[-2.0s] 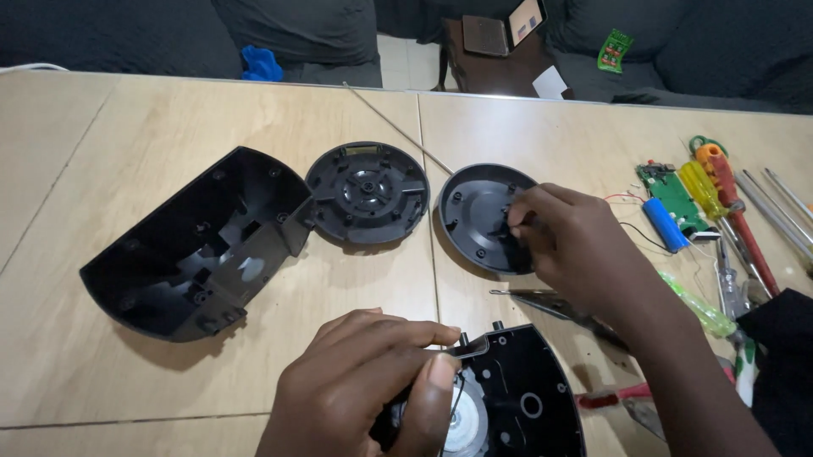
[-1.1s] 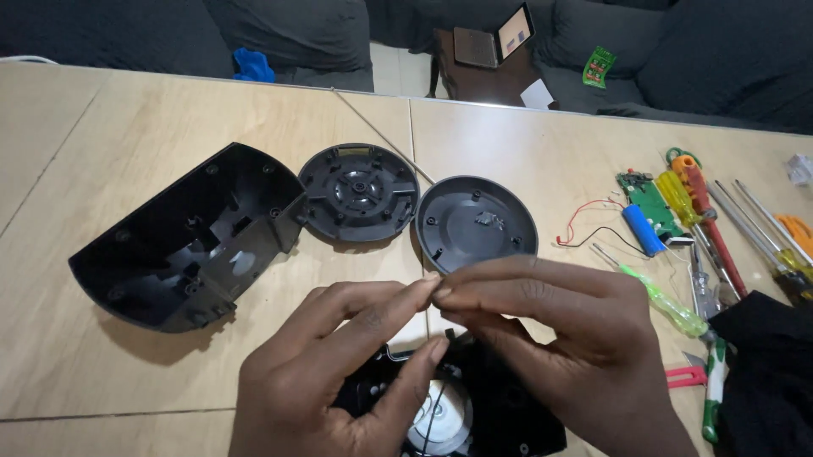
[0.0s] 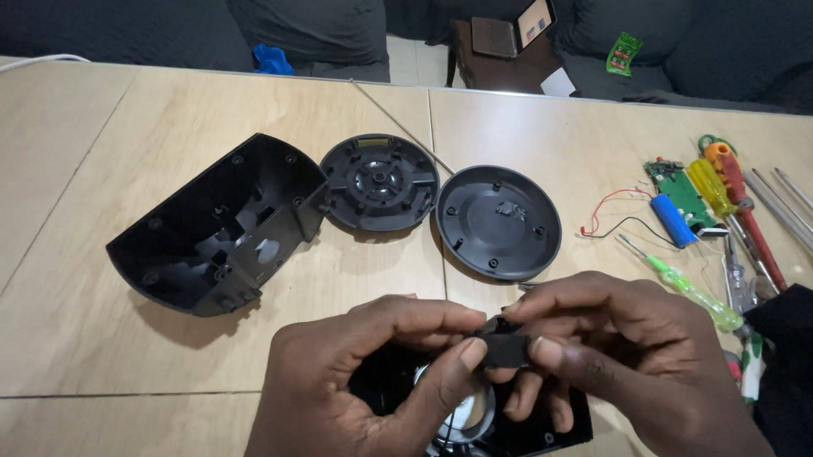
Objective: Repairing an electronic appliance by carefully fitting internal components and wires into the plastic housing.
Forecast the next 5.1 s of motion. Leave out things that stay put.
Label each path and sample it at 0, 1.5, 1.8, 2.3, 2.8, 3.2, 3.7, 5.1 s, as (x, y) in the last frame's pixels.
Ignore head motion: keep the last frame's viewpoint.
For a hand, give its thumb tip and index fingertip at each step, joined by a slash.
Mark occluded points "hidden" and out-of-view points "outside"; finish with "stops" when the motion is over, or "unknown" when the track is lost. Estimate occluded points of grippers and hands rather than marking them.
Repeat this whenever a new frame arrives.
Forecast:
black plastic housing half with speaker and wires: (483, 396) (487, 397) (491, 399) (485, 390) (483, 382) (482, 387) (478, 383) (480, 373)
left hand: (478, 349)/(476, 321) (442, 346)/(467, 332) (463, 369)/(467, 349) (463, 390)/(466, 350) (432, 397)/(433, 374) (439, 373)/(417, 372) (410, 376)/(453, 352) (421, 365)/(437, 355)
right hand: (540, 339)/(510, 309) (549, 360)/(540, 348) (539, 361)/(533, 358) (506, 358)/(497, 348) (485, 350)/(483, 337) (487, 359)/(478, 347) (475, 360)/(466, 344) (474, 368)/(469, 331)

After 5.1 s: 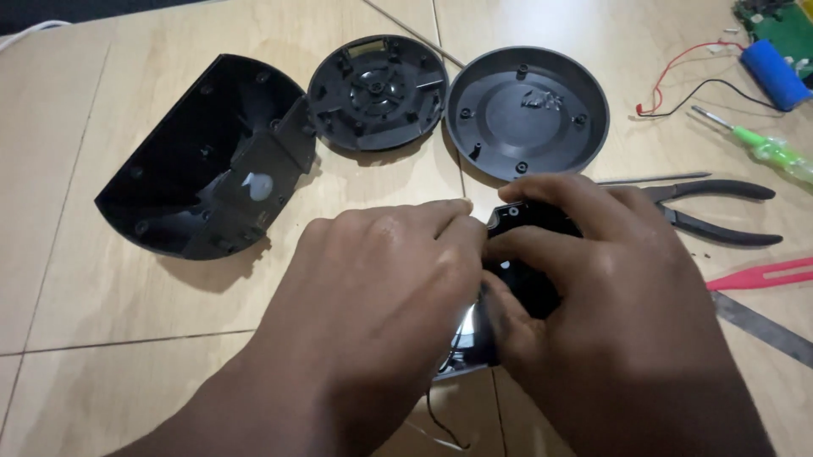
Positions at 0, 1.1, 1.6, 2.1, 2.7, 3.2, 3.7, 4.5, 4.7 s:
black plastic housing half with speaker and wires: (495, 289) (491, 295) (484, 295) (480, 285) (483, 288) (482, 285) (485, 281) (462, 279) (466, 283)
left hand: (427, 287)/(444, 275) (404, 284)/(443, 283) (448, 306)/(415, 297) (422, 349)/(425, 288) (438, 309)/(433, 327) (495, 321)/(471, 257) (477, 296)/(439, 268) (426, 261)/(438, 250) (433, 272)/(442, 254)
right hand: (487, 284)/(478, 244) (487, 275)/(488, 260) (490, 278)/(479, 260) (483, 278)/(472, 264) (473, 281)/(465, 262) (487, 317)/(451, 260) (566, 306)/(476, 261) (471, 291)/(448, 247) (464, 276)/(451, 251)

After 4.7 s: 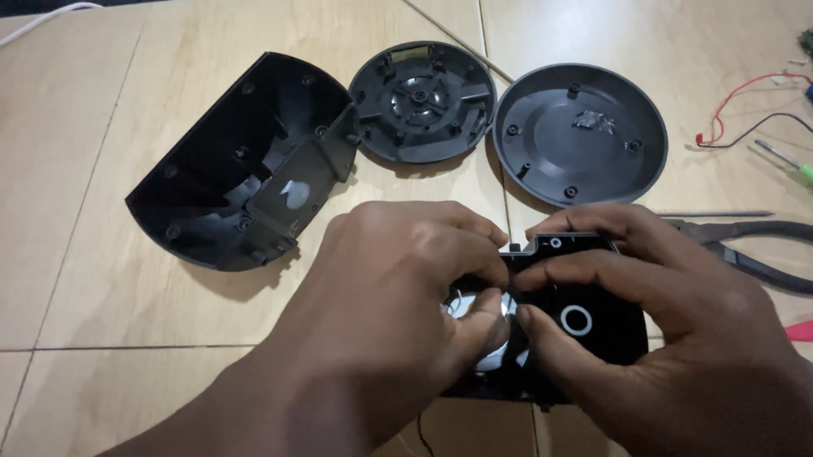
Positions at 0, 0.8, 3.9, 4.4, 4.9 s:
black plastic housing half with speaker and wires: (536, 320) (522, 325) (510, 334) (499, 334) (501, 337)
left hand: (502, 305)/(508, 284) (486, 307)/(483, 297) (474, 317)/(477, 316) (451, 326)/(457, 327) (466, 319)/(453, 325)
right hand: (531, 311)/(519, 282) (517, 294)/(500, 267) unknown

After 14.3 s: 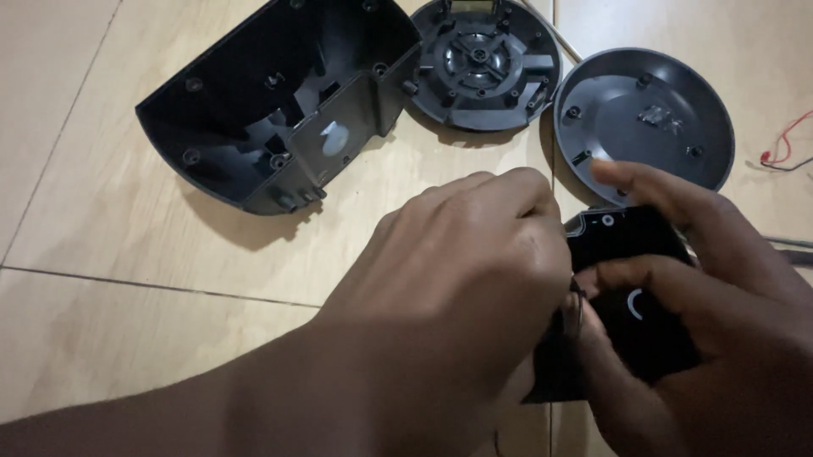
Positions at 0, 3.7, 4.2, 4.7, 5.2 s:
left hand: (527, 303)/(529, 277) (552, 293)/(523, 281) (526, 326)/(530, 288) (543, 322)/(539, 308) (536, 322)/(533, 320)

